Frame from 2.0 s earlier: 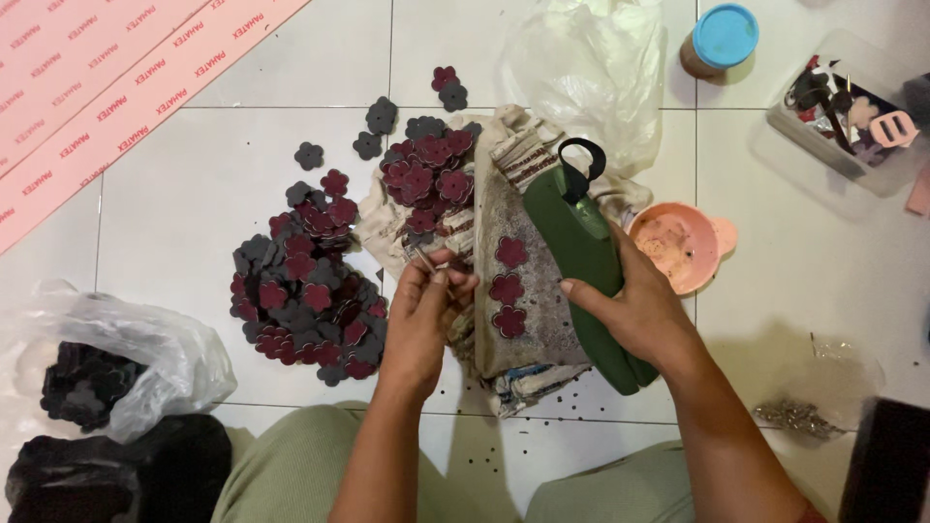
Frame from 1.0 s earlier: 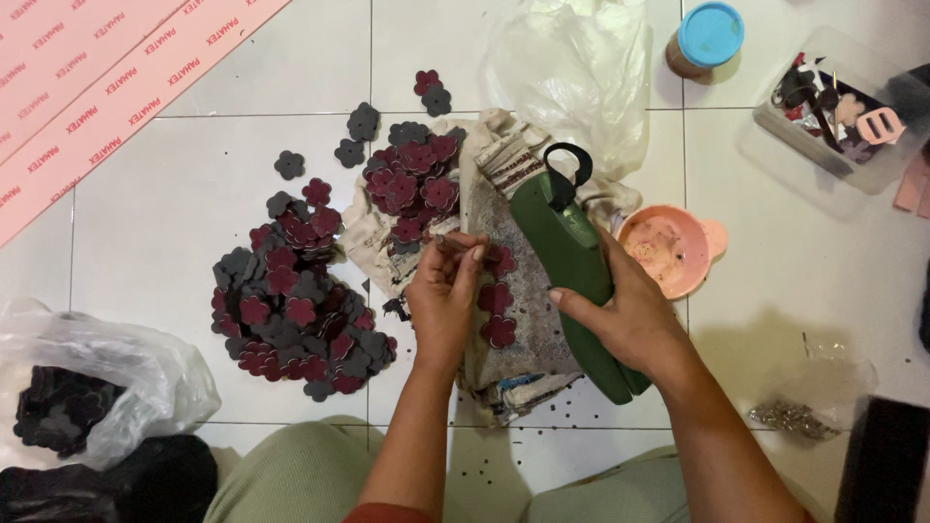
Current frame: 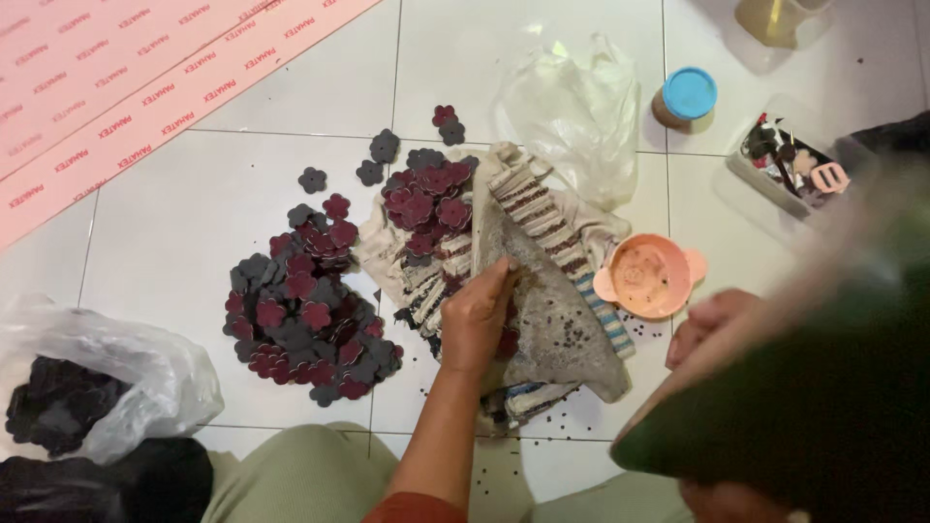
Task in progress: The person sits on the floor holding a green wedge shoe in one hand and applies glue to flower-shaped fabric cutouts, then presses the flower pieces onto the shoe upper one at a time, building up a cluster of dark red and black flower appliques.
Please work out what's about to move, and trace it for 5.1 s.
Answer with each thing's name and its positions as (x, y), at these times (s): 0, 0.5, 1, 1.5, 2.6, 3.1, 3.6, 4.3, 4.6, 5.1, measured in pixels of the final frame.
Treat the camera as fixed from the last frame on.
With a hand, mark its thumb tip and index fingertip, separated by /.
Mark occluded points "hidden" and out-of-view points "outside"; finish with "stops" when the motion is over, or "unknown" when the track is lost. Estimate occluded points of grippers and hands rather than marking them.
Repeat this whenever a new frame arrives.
green shoe last with black strap: (806, 363) (743, 286) (732, 298) (576, 325) (568, 332) (564, 332) (562, 332) (568, 348) (781, 431) (615, 364)
thin metal punch: (509, 266) (523, 265) (522, 261) (499, 254) (467, 312) (470, 313) (494, 306) (513, 301) stops
left hand: (511, 277)/(506, 262) (524, 271)/(519, 251) (524, 270)/(524, 253) (510, 259)/(504, 247) (483, 309)/(481, 297) (487, 314)/(483, 303) (503, 312)/(498, 301) (504, 324)/(509, 307) (511, 318)/(516, 297) (512, 312)/(514, 296)
right hand: (606, 378)/(664, 294) (625, 367)/(664, 289) (631, 384)/(658, 307) (554, 343)/(610, 281) (554, 346)/(603, 291) (551, 350)/(595, 291) (547, 350)/(593, 290) (572, 393)/(606, 319) (615, 409)/(659, 335) (570, 407)/(604, 336)

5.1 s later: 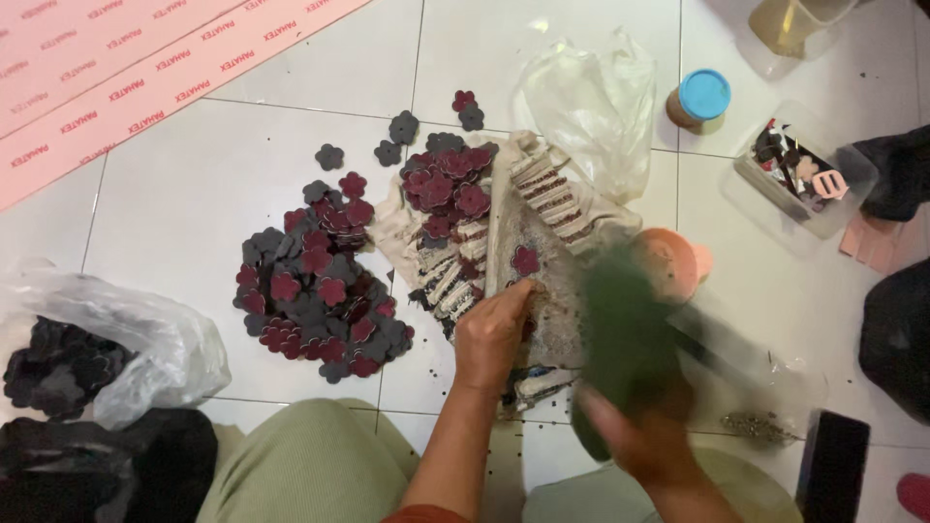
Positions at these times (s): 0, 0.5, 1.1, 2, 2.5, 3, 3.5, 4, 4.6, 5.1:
green shoe last with black strap: (628, 349) (584, 356) (597, 343) (591, 347) (820, 494) (830, 470) (781, 415) (595, 401) (617, 375) (608, 373)
thin metal punch: (532, 286) (518, 287) (468, 332) (492, 334) (524, 326) (539, 324) (539, 325) (523, 320) (493, 316) (474, 306)
left hand: (523, 297)/(527, 281) (518, 291)/(514, 282) (488, 326)/(483, 315) (504, 333)/(500, 325) (516, 339)/(523, 323) (527, 339)/(536, 320) (528, 336)/(537, 318) (530, 326)/(521, 314) (491, 330)/(492, 312) (490, 319)/(487, 301)
right hand: (581, 390)/(617, 321) (568, 380)/(614, 319) (588, 359)/(611, 307) (579, 361)/(619, 307) (680, 449)/(717, 366) (724, 466)/(756, 382) (626, 460)/(676, 395) (576, 424)/(620, 351) (609, 399)/(619, 362) (598, 384)/(609, 347)

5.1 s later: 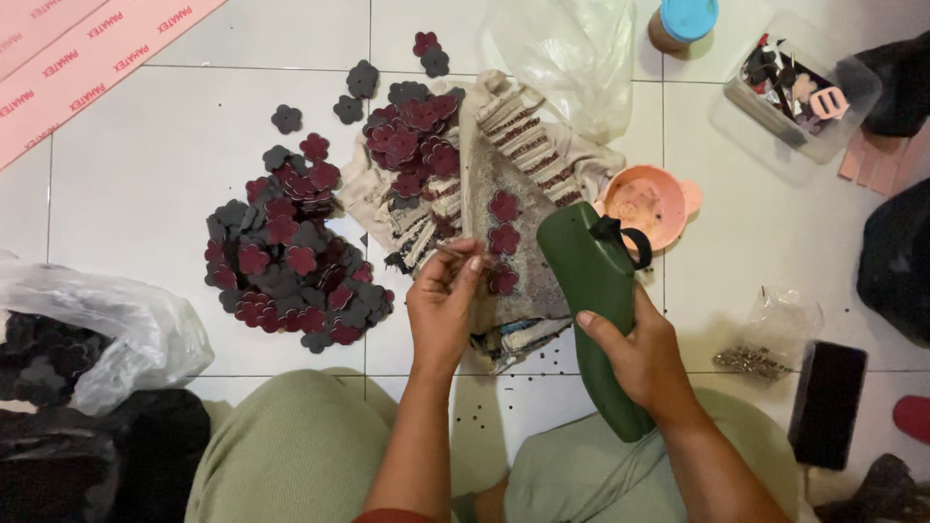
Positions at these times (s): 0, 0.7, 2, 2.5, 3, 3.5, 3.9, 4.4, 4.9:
green shoe last with black strap: (597, 305) (593, 307) (564, 323) (571, 321) (578, 330) (573, 327) (603, 312) (589, 298) (581, 301)
thin metal punch: (456, 250) (466, 264) hidden hidden hidden (471, 257) (484, 272) (476, 239) (485, 228)
dark red flower cutout: (501, 279) (501, 279) (501, 279) (501, 279) (501, 279) (501, 279) (503, 284) (501, 247) hidden
left hand: (473, 261)/(469, 244) (483, 274)/(481, 261) (505, 294)/(511, 281) (513, 292)/(514, 279) (510, 289)/(512, 274) (484, 265)/(482, 251) (491, 286)/(481, 264) (492, 251)/(474, 237) (495, 240)/(478, 230)
right hand: (587, 316)/(598, 280) (581, 319)/(596, 278) (560, 356)/(592, 291) (574, 367)/(603, 292) (567, 360)/(605, 284) (566, 365)/(597, 281) (600, 327)/(603, 294) (585, 310)/(597, 274) (574, 309)/(590, 274)

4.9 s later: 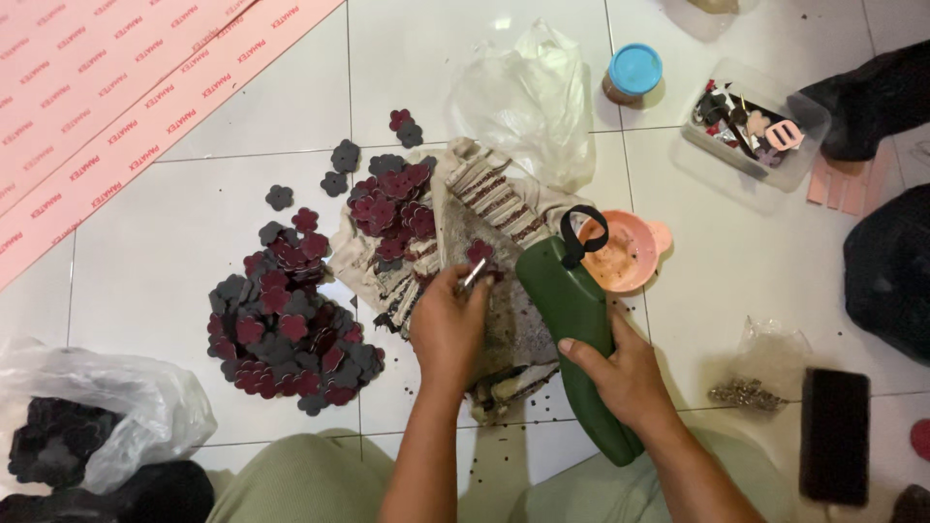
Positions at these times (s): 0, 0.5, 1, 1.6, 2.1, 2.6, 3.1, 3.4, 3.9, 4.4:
green shoe last with black strap: (575, 334) (575, 333) (575, 324) (553, 316) (553, 311) (546, 314) (542, 312) stops
thin metal punch: (475, 272) (475, 248) (370, 259) (231, 326) (281, 311) (427, 280) (440, 288) (453, 298) (465, 321) (427, 293)
dark red flower cutout: (480, 253) (420, 246) (368, 241) hidden hidden hidden hidden hidden hidden hidden
red and black flower cutout: hidden hidden hidden hidden hidden (465, 293) (472, 300) (477, 306) (485, 318) (484, 322)
left hand: (485, 282)/(469, 274) (484, 260)/(466, 250) (351, 233)/(366, 222) (249, 317)/(251, 314) (302, 316)/(286, 316) (450, 286)/(441, 285) (457, 291)/(447, 277) (457, 302)/(452, 290) (475, 334)/(471, 323) (441, 297)/(431, 279)
right hand: (568, 342)/(582, 306) (567, 342)/(586, 289) (564, 338)/(589, 281) (544, 346)/(566, 271) (548, 341)/(570, 269) (543, 346)/(568, 274) (539, 349)/(564, 277) (537, 350)/(563, 277) (536, 350)/(562, 276) (529, 342)/(562, 275)

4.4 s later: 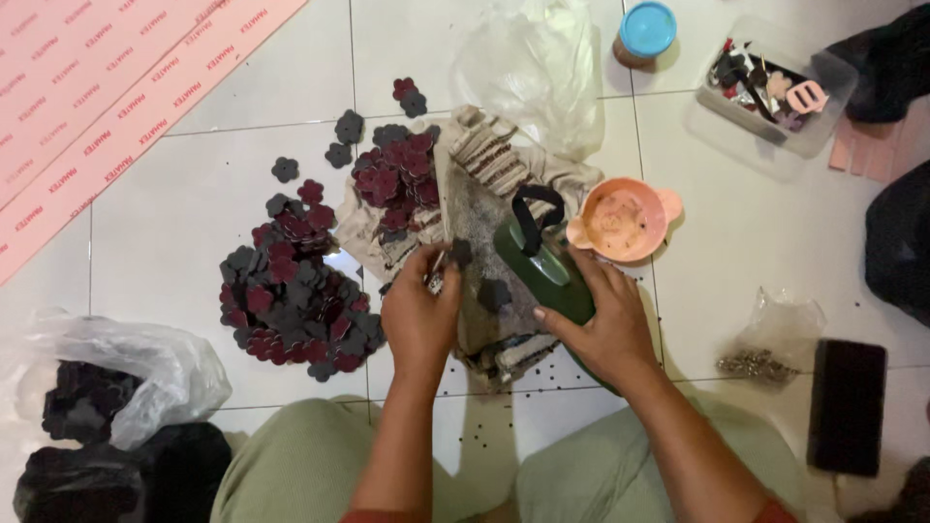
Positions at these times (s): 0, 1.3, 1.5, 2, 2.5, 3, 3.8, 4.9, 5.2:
green shoe last with black strap: (549, 282) (547, 282) (548, 281) (551, 295) (530, 273) (511, 264) (554, 284) stops
thin metal punch: (437, 266) (449, 287) (442, 280) (633, 202) (631, 205) (629, 208) (442, 257) (461, 247) (480, 238)
red and black flower cutout: (494, 295) (481, 280) (479, 281) (486, 286) stops
left hand: (450, 270)/(441, 252) (469, 280)/(472, 293) (461, 285)/(450, 284) (627, 212)/(630, 195) (629, 218)/(623, 219) (645, 212)/(638, 194) (441, 252)/(441, 243) (473, 248)/(465, 240) (484, 244)/(476, 236)
right hand: (540, 315)/(573, 247) (539, 314)/(573, 248) (538, 314)/(573, 248) (531, 320)/(557, 269) (519, 321)/(556, 251) (516, 322)/(551, 266) (544, 318)/(576, 251) (539, 337)/(582, 255) (556, 340)/(589, 257)

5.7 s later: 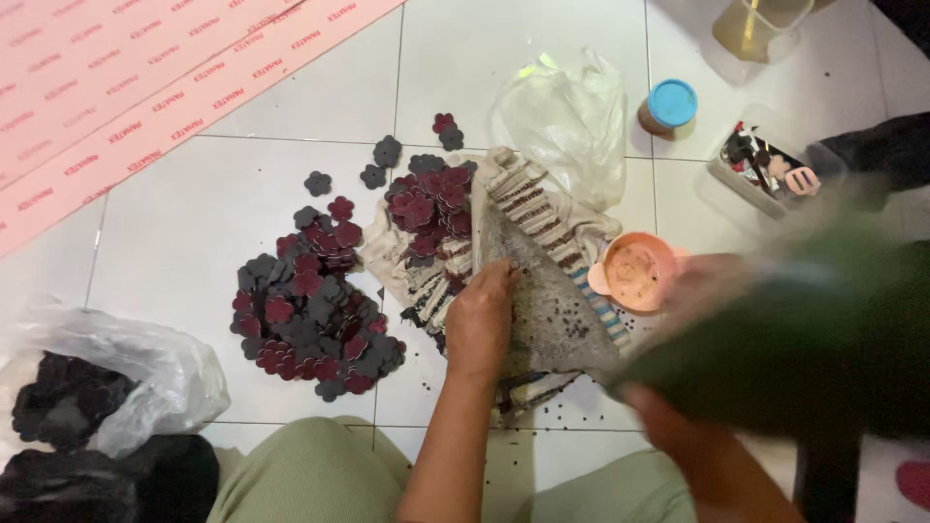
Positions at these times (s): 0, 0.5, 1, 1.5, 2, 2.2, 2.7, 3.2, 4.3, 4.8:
green shoe last with black strap: (792, 334) (809, 311) (737, 299) (574, 316) (564, 317) (569, 312) (585, 314) (584, 314) (773, 347) (673, 340)
thin metal punch: hidden hidden hidden hidden (431, 293) (464, 308) (474, 327) (475, 327) (521, 315) hidden
left hand: (510, 279)/(505, 267) (511, 284)/(514, 270) (507, 289)/(513, 268) (514, 278)/(511, 271) (422, 287)/(435, 275) (465, 304)/(471, 290) (488, 327)/(488, 313) (495, 326)/(494, 312) (512, 329)/(518, 310) (518, 327)/(526, 304)
right hand: (569, 356)/(647, 254) (666, 347)/(720, 272) (612, 376)/(643, 315) (573, 365)/(606, 291) (561, 366)/(595, 294) (566, 358)/(602, 291) (574, 348)/(613, 284) (573, 348)/(616, 285) (660, 407)/(732, 334) (635, 420)/(674, 344)

